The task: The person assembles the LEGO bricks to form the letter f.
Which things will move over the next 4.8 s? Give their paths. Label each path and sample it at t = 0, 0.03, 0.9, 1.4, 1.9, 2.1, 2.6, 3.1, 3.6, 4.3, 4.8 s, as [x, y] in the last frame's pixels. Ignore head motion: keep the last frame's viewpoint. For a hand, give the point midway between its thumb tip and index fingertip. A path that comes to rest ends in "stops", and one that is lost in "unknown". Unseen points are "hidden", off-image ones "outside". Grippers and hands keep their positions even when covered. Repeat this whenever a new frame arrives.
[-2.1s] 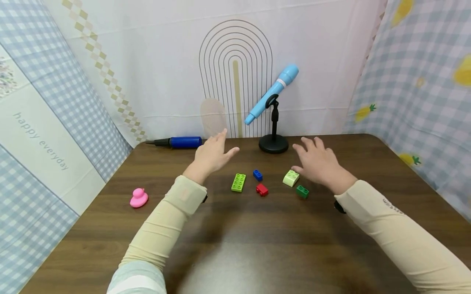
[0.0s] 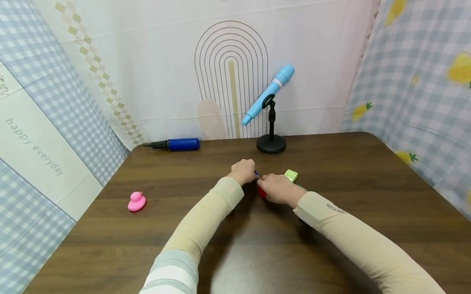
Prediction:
small blue brick: [257, 174] [256, 174] [260, 188] [261, 188] [262, 195] [263, 197] [265, 199] [265, 199] [265, 199] [258, 203] [253, 205]
left hand: [257, 176] [257, 176] [263, 194] [265, 196] [264, 198] [264, 198] [263, 196] [263, 197] [263, 197] [265, 198] [256, 200]

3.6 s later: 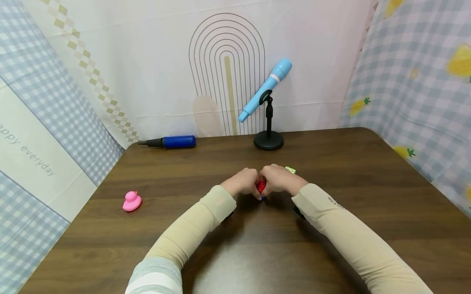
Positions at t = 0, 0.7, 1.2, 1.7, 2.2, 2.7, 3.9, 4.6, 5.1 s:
small blue brick: [263, 198] [256, 201] [251, 203] [235, 203] [228, 205] [228, 206] [248, 203] [256, 203] [256, 202]
small red brick: [261, 186] [262, 188] [252, 191] [235, 193] [227, 194] [227, 193] [248, 192] [255, 190] [255, 190]
flat lime green brick: hidden hidden hidden [236, 182] [236, 182] [233, 184] [259, 184] [265, 185] [265, 186]
left hand: [261, 195] [263, 197] [254, 198] [237, 201] [230, 200] [230, 200] [250, 198] [257, 196] [258, 196]
right hand: [265, 190] [266, 192] [266, 190] [254, 190] [246, 186] [235, 178] [266, 185] [272, 187] [273, 188]

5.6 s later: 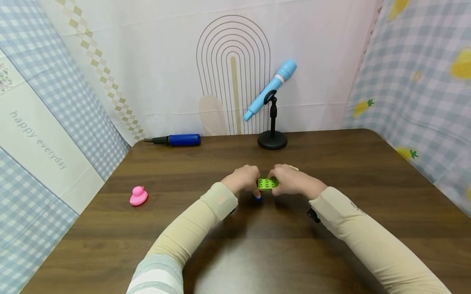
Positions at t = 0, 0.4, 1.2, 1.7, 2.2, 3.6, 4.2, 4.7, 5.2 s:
small dark green brick: [302, 185] [302, 185] [302, 185] [302, 185] [302, 185] [302, 185] [299, 186] [292, 182] [283, 179]
right hand: [273, 186] [272, 185] [267, 187] [266, 187] [266, 187] [301, 178] [300, 186] [294, 183] [284, 182]

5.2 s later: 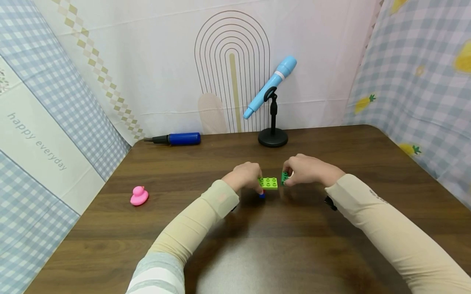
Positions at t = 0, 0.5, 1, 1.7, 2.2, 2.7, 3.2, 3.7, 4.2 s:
small dark green brick: [285, 177] [275, 176] [266, 176] stops
right hand: [286, 180] [276, 179] [268, 180] [263, 180] [262, 181] [262, 181] [263, 183] [269, 179] [293, 164]

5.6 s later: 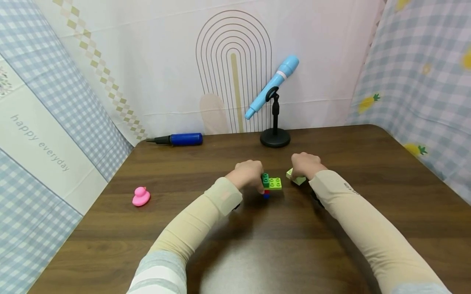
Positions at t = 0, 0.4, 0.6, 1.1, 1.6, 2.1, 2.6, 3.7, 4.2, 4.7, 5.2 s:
pale green curved brick: [295, 176] [293, 176] [288, 172] [284, 166] [277, 166] [274, 168] [270, 172] stops
right hand: [295, 175] [295, 175] [291, 172] [285, 169] [278, 168] [273, 171] [269, 174] stops

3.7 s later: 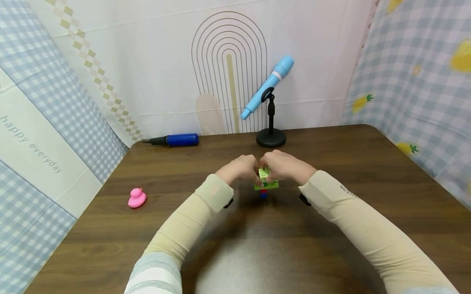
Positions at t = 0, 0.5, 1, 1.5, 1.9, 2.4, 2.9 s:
right hand: [265, 175] [265, 177] [265, 177] [265, 176] [277, 183] stops

